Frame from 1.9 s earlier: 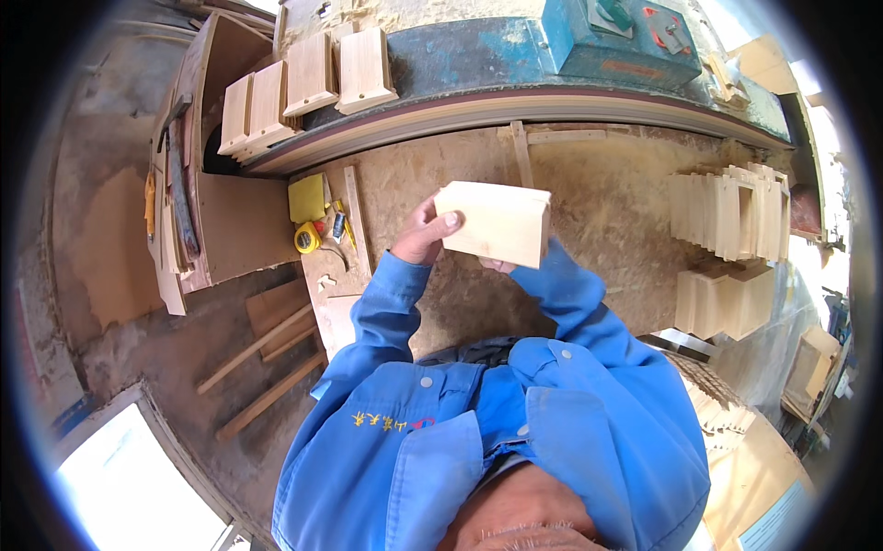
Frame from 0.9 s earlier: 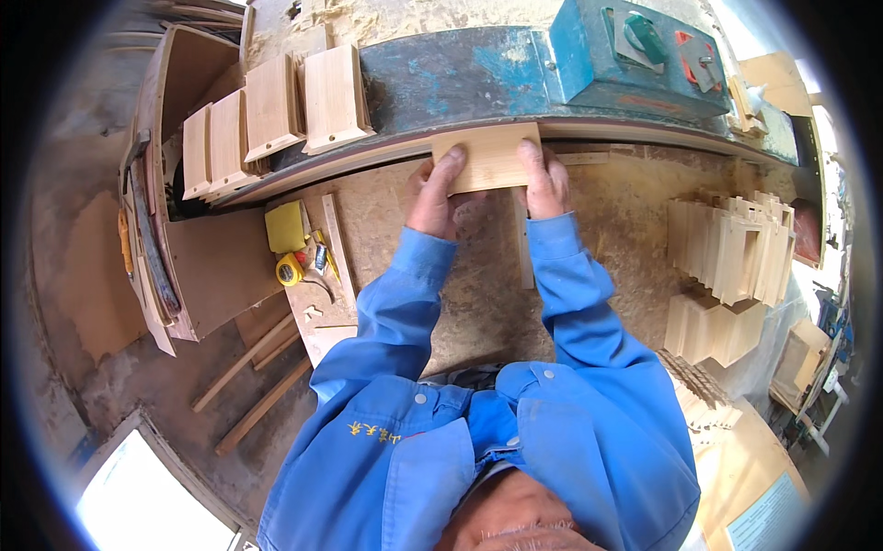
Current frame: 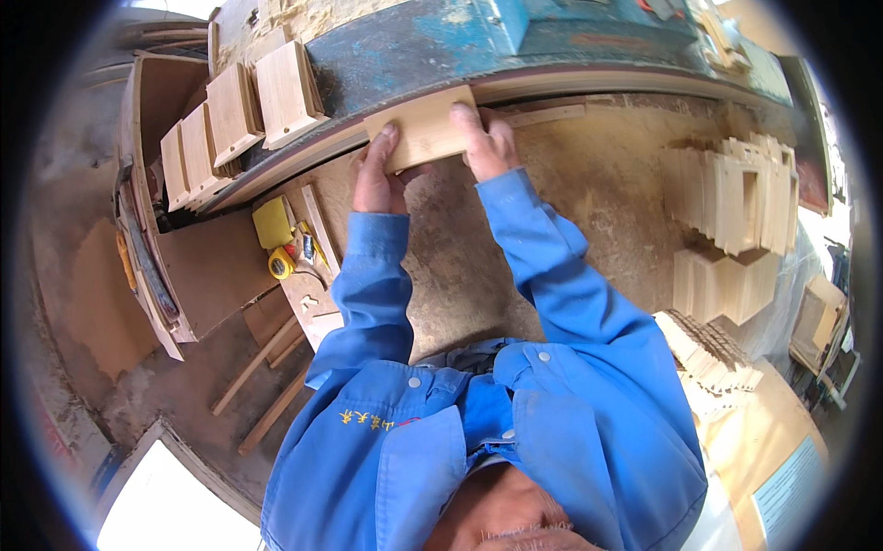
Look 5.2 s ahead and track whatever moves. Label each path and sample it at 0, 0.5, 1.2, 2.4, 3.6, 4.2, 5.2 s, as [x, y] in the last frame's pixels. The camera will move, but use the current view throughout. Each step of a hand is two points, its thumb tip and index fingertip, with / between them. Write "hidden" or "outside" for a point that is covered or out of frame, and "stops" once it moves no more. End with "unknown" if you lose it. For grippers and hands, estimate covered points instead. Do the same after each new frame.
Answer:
closed wooden box: [422, 128] [456, 196] [456, 200] [455, 181] [457, 147] [459, 149] [463, 157]
left hand: [388, 131]/[399, 121] [429, 236]/[407, 173] [408, 220]/[409, 177] [467, 224]/[422, 189] [449, 176]/[431, 154] [453, 180]/[432, 154] [456, 194]/[435, 167]
right hand: [455, 110]/[461, 125] [499, 228]/[492, 150] [489, 192]/[487, 161] [474, 221]/[485, 187] [502, 139]/[499, 130] [513, 144]/[501, 139] [516, 130]/[497, 125]

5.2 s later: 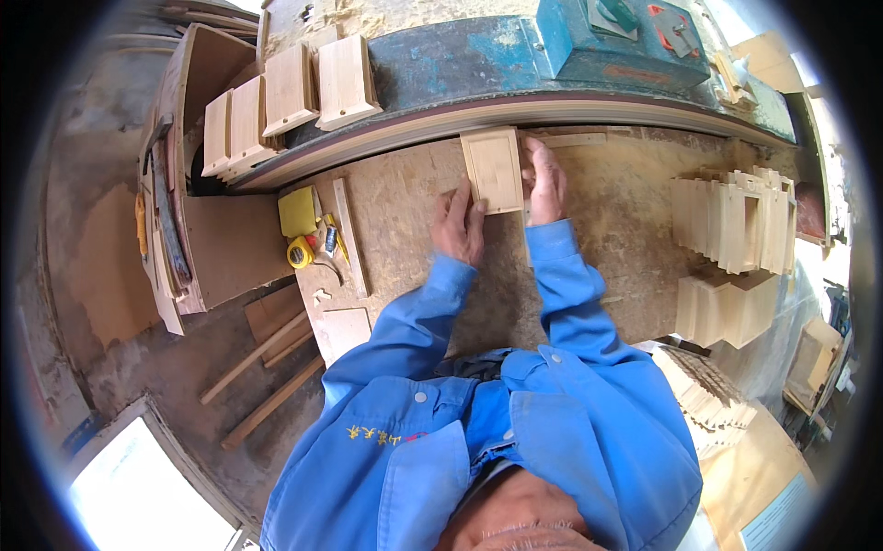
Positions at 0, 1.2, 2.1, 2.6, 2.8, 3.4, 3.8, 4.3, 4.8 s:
closed wooden box: [493, 171] [485, 199] [484, 160] [483, 159] [481, 157] [479, 202] [481, 203] [474, 228] [471, 268]
left hand: [482, 204]/[465, 177] [480, 217]/[462, 187] [466, 134]/[475, 143] [465, 136]/[473, 142] [463, 134]/[472, 140] [480, 229]/[463, 182] [462, 210]/[459, 182] [434, 185]/[454, 192] [444, 231]/[445, 221]
right hand: [544, 149]/[525, 145] [507, 192]/[502, 165] [496, 128]/[486, 139] [494, 130]/[484, 141] [492, 126]/[482, 134] [485, 226]/[491, 173] [490, 205]/[490, 182] [485, 224]/[488, 204] [487, 277]/[494, 245]

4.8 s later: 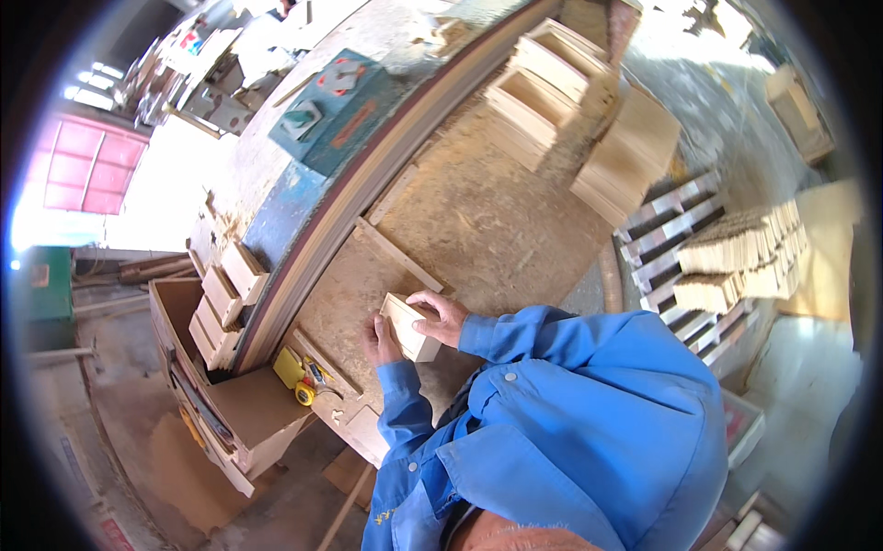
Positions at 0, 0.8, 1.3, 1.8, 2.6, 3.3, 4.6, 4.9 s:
closed wooden box: [410, 326] [619, 188] [621, 177] stops
open-top wooden box body: [555, 63] [555, 63] [555, 63] [555, 63] [556, 72] [482, 255] [444, 256] [459, 262]
wooden sliding lid: [243, 271] [243, 271] [243, 271] [243, 271] [243, 271] [243, 271] [367, 254] [424, 268]
left hand: [377, 317]/[377, 310] [578, 177]/[574, 170] [596, 192]/[561, 169] [624, 213]/[607, 168] [444, 313]/[438, 306] [271, 313]/[254, 311] [379, 270]/[343, 243] [446, 291]/[420, 263]
right hand: [413, 324]/[407, 300] [662, 212]/[661, 193] [680, 200]/[679, 189] [586, 67]/[582, 39] [570, 68]/[542, 48] [487, 243]/[501, 241] [450, 231]/[456, 233] [461, 235]/[456, 246]

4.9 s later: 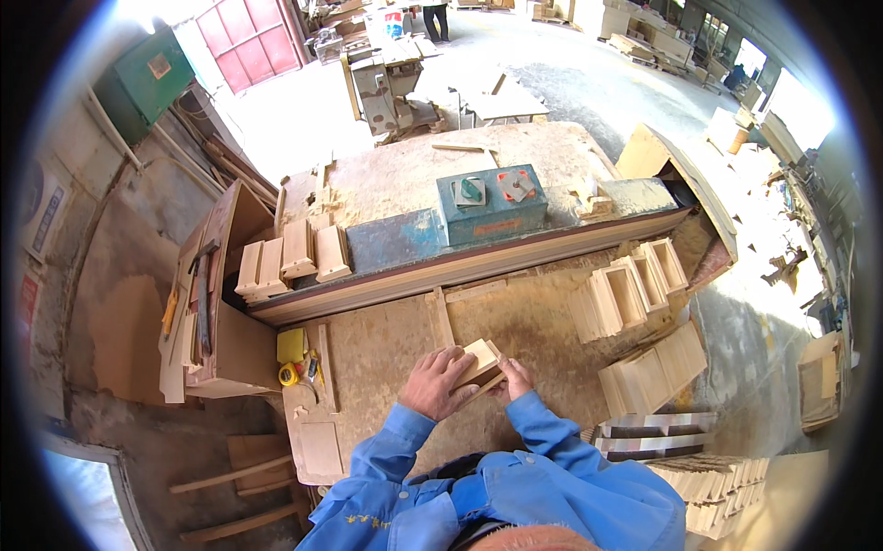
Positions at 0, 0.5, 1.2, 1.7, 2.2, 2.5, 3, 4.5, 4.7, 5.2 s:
open-top wooden box body: [484, 372] [469, 384] [469, 355] [462, 359] [455, 359] [450, 358] [439, 357] [417, 312] stops
wooden sliding lid: [472, 361] [451, 377] [393, 376] [393, 376] [393, 374] [396, 368] [429, 355] [413, 308] stops
left hand: [474, 387]/[471, 355] [437, 383]/[432, 377] [359, 377]/[371, 377] [366, 370]/[374, 377] [368, 370]/[377, 375] [373, 369]/[380, 366] [408, 378]/[390, 359] [427, 325]/[385, 309] stops
right hand: [503, 354]/[492, 359] [483, 369]/[493, 357] [499, 349]/[495, 336] [492, 350]/[489, 336] [481, 351]/[481, 336] [475, 349]/[475, 334] [461, 350]/[468, 334] [438, 314]/[447, 303] stops

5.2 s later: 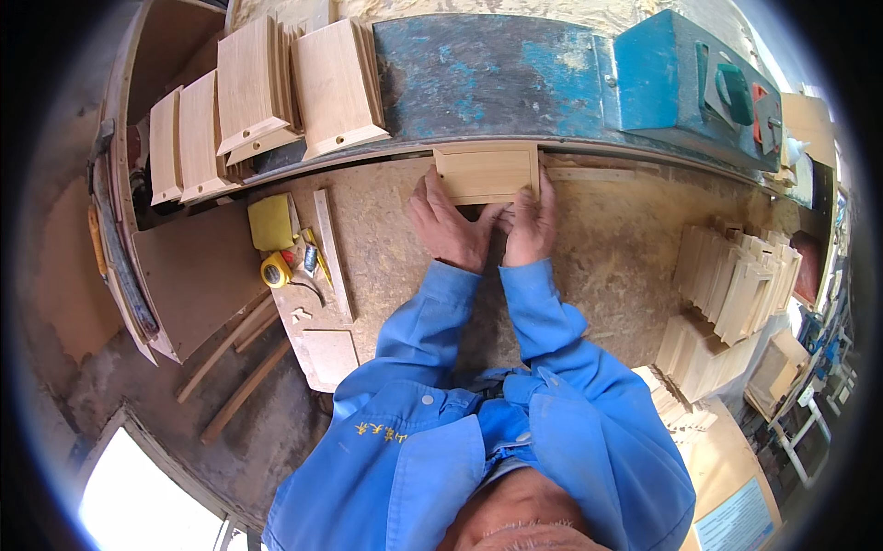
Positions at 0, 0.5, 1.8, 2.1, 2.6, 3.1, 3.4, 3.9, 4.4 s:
open-top wooden box body: [486, 174] [487, 176] [461, 190] [472, 164] [467, 170] [472, 174] [464, 173] [479, 190] [497, 266]
wooden sliding lid: [484, 172] [486, 174] [461, 184] [472, 159] [465, 167] [471, 171] [463, 170] [479, 197] hidden
left hand: [503, 202]/[433, 167] [503, 203]/[433, 169] [414, 200]/[415, 178] [430, 172]/[439, 161] [424, 174]/[432, 166] [434, 176]/[434, 165] [424, 174]/[428, 166] [442, 205]/[431, 172] [450, 287]/[436, 222]
right hand: [526, 190]/[534, 167] [527, 190]/[535, 168] [498, 193]/[486, 180] [502, 162]/[493, 152] [497, 165]/[496, 160] [508, 167]/[497, 159] [497, 167]/[494, 162] [515, 194]/[514, 158] [529, 276]/[542, 223]

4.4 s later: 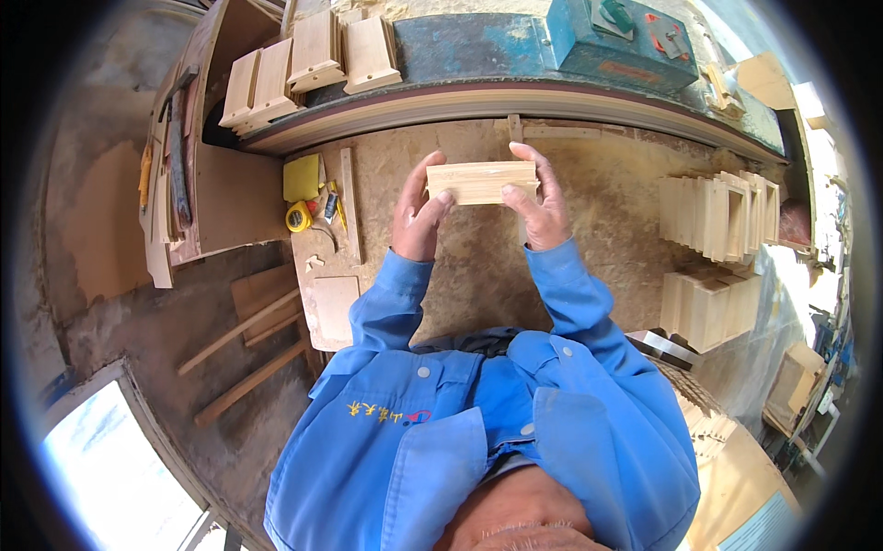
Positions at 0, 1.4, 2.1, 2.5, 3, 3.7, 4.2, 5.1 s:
open-top wooden box body: [481, 183] [461, 138] [459, 139] [472, 169] [471, 177] [461, 184] [471, 190] [481, 145]
wooden sliding lid: hidden [460, 137] [459, 137] hidden hidden hidden [472, 188] [478, 142]
left hand: [443, 194]/[434, 157] [419, 136]/[429, 137] [422, 140]/[426, 132] [435, 197]/[415, 150] [432, 200]/[417, 155] [403, 161]/[426, 164] [468, 149]/[450, 150] [462, 152]/[454, 139]
right hand: [508, 186]/[515, 149] [484, 125]/[485, 131] [487, 123]/[486, 126] [502, 179]/[506, 141] [491, 187]/[506, 146] [502, 173]/[492, 166] [485, 219]/[498, 187] [530, 188]/[534, 172]

